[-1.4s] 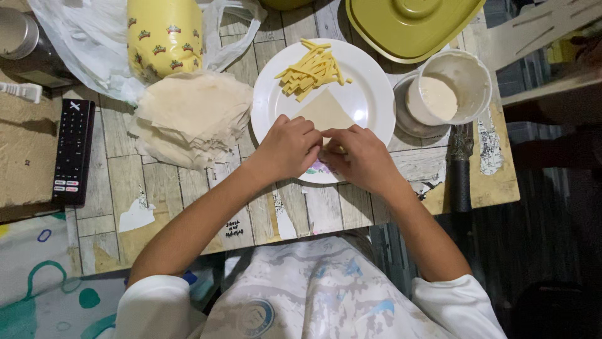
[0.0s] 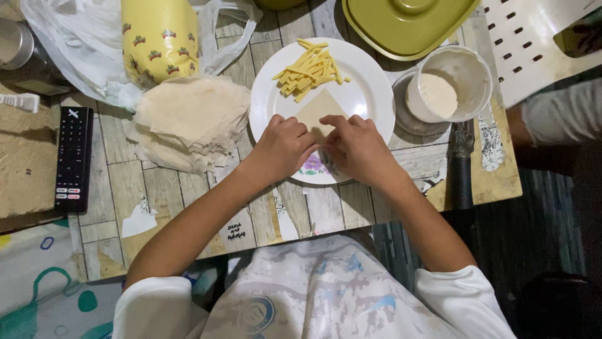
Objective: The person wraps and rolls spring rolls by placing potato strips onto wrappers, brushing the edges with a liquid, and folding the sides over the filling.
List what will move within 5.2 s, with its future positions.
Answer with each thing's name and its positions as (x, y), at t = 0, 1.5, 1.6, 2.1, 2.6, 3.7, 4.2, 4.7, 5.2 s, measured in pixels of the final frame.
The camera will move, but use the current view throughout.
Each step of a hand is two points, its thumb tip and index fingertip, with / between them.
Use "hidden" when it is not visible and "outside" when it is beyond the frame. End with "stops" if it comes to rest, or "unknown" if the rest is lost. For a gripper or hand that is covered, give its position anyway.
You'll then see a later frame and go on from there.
spring roll wrapper: (322, 115) (322, 114) (322, 112) (318, 106) (315, 98) (322, 103) (321, 106) (316, 103) (313, 102)
left hand: (315, 150)/(310, 144) (314, 154)/(308, 113) (316, 151)/(309, 108) (320, 131)/(310, 77) (324, 114)/(329, 60) (315, 130)/(316, 98) (308, 133)/(316, 104) stops
right hand: (327, 150)/(324, 123) (320, 161)/(330, 125) (320, 159)/(329, 121) (319, 135)/(332, 95) (308, 127)/(331, 73) (417, 104)/(429, 102) (367, 114)/(356, 91) (332, 127)/(335, 99) (330, 138)/(322, 96)

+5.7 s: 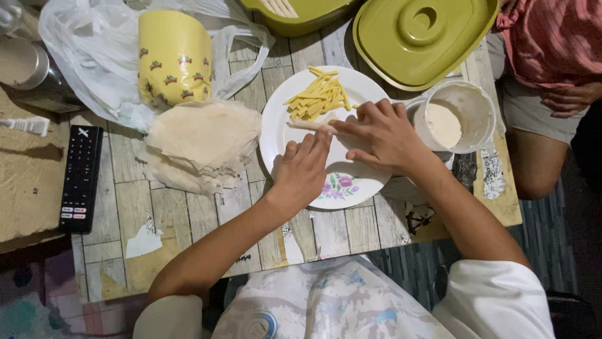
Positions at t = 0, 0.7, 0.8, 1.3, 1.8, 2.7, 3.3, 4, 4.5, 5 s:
spring roll wrapper: (325, 127) (330, 128) (330, 128) (333, 137) (332, 130) (297, 29) outside hidden hidden hidden
spring roll wrapper: (204, 134) (204, 134) (204, 134) (204, 134) (204, 134) (204, 134) (204, 134) (199, 130) (192, 125) (188, 141)
left hand: (317, 162)/(324, 130) (319, 161)/(326, 132) (317, 162)/(325, 132) (319, 164)/(328, 141) (318, 156)/(323, 131) (241, 136)/(238, 106) (210, 130)/(202, 105) (200, 164)/(194, 135) (188, 164)/(187, 151) (209, 151)/(182, 97)
right hand: (342, 160)/(335, 123) (345, 151)/(349, 119) (348, 150)/(347, 123) (350, 145)/(343, 123) (345, 153)/(346, 115) (351, 109)/(347, 60) outside (238, 105)/(210, 59) (209, 175)/(178, 140) (206, 128)/(185, 91)

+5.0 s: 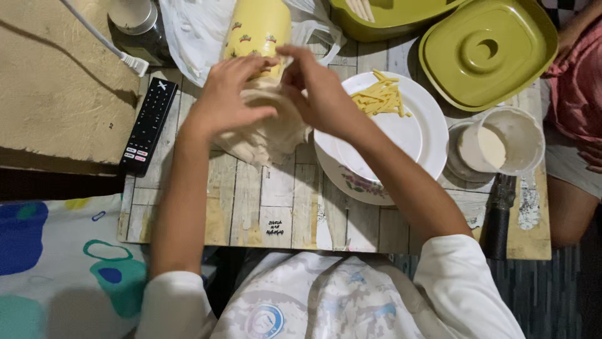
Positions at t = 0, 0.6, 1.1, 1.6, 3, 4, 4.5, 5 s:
spring roll wrapper: (266, 99) (280, 99) (299, 65) (392, 106) (404, 146) stops
yellow potato strip: hidden hidden hidden hidden hidden hidden (393, 69) (380, 162)
left hand: (274, 118)/(267, 64) (272, 121)/(272, 118) (276, 101)/(260, 79) (362, 139)/(365, 83) (384, 89)/(373, 85) (382, 83)/(375, 81) (394, 72)/(390, 64) (372, 159)/(378, 146)
right hand: (284, 92)/(282, 53) (288, 67)/(289, 34) (318, 19)/outside (401, 94)/(410, 50) (417, 114)/(433, 96) (417, 114)/(432, 101) (404, 114)/(427, 92) (388, 168)/(394, 152)

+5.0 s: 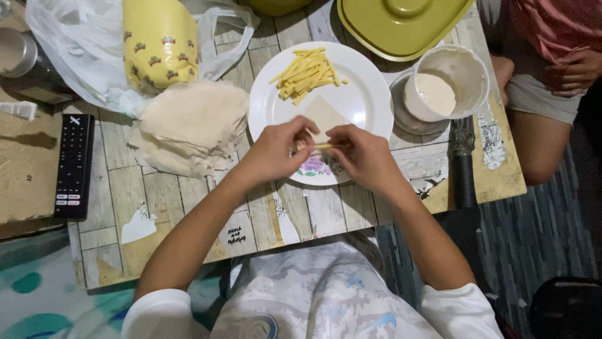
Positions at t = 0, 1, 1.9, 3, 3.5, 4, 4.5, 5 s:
yellow potato strip: (320, 146) (325, 154) (330, 154) hidden hidden hidden hidden hidden
left hand: (310, 146)/(314, 130) (315, 169)/(312, 157) (316, 161)/(313, 155) (314, 156)/(312, 153) (310, 171)/(310, 154) (318, 175)/(311, 144) (319, 174)/(312, 140) (319, 170)/(310, 135)
right hand: (331, 150)/(332, 131) (333, 163)/(331, 147) (332, 162)/(330, 139) (330, 156)/(325, 133) (335, 169)/(328, 140) (324, 173)/(332, 139) (326, 171)/(328, 139) (327, 166)/(332, 131)

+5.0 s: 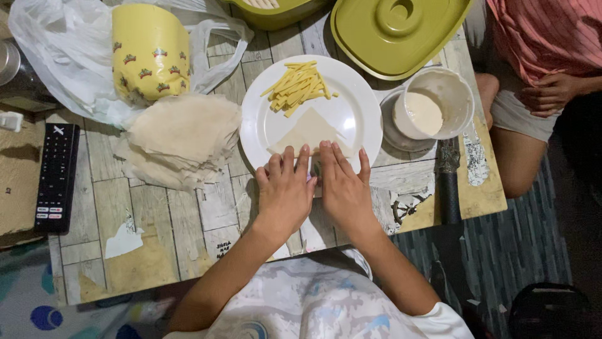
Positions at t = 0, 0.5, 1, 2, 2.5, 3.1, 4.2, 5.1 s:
spring roll wrapper: (311, 134) (312, 136) (312, 135) (314, 132) (314, 124) stops
left hand: (314, 182)/(304, 148) (315, 184)/(306, 151) (313, 183)/(306, 150) (312, 159)/(308, 119) (321, 145)/(313, 90) (322, 148)/(317, 83) (307, 148)/(305, 125) (311, 150)/(309, 122)
right hand: (321, 178)/(326, 144) (321, 180)/(322, 150) (320, 178)/(321, 150) (315, 158)/(327, 120) (304, 152)/(329, 96) (304, 155)/(331, 95) (309, 168)/(325, 110) (428, 108)/(437, 102)

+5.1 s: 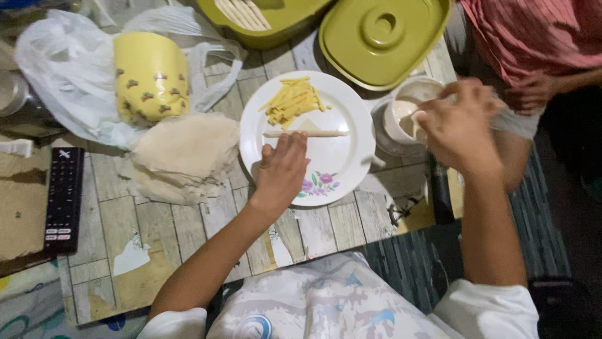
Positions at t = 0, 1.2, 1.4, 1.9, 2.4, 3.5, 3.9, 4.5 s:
spring roll wrapper: (307, 133) (299, 134) (302, 133) (302, 133) (305, 134) (295, 126) (297, 130) (287, 29)
left hand: (303, 160)/(301, 134) (295, 162)/(300, 135) (295, 161)/(299, 135) (294, 161)/(298, 135) (293, 160)/(298, 134) (283, 138)/(286, 110) (299, 146)/(292, 136) (261, 130)/(259, 127)
right hand: (412, 115)/(421, 109) (317, 160)/(307, 124) (325, 163)/(317, 118) (323, 161)/(311, 126) (322, 147)/(319, 111) (307, 128)/(303, 96) (307, 140)/(310, 105) (288, 30)/outside

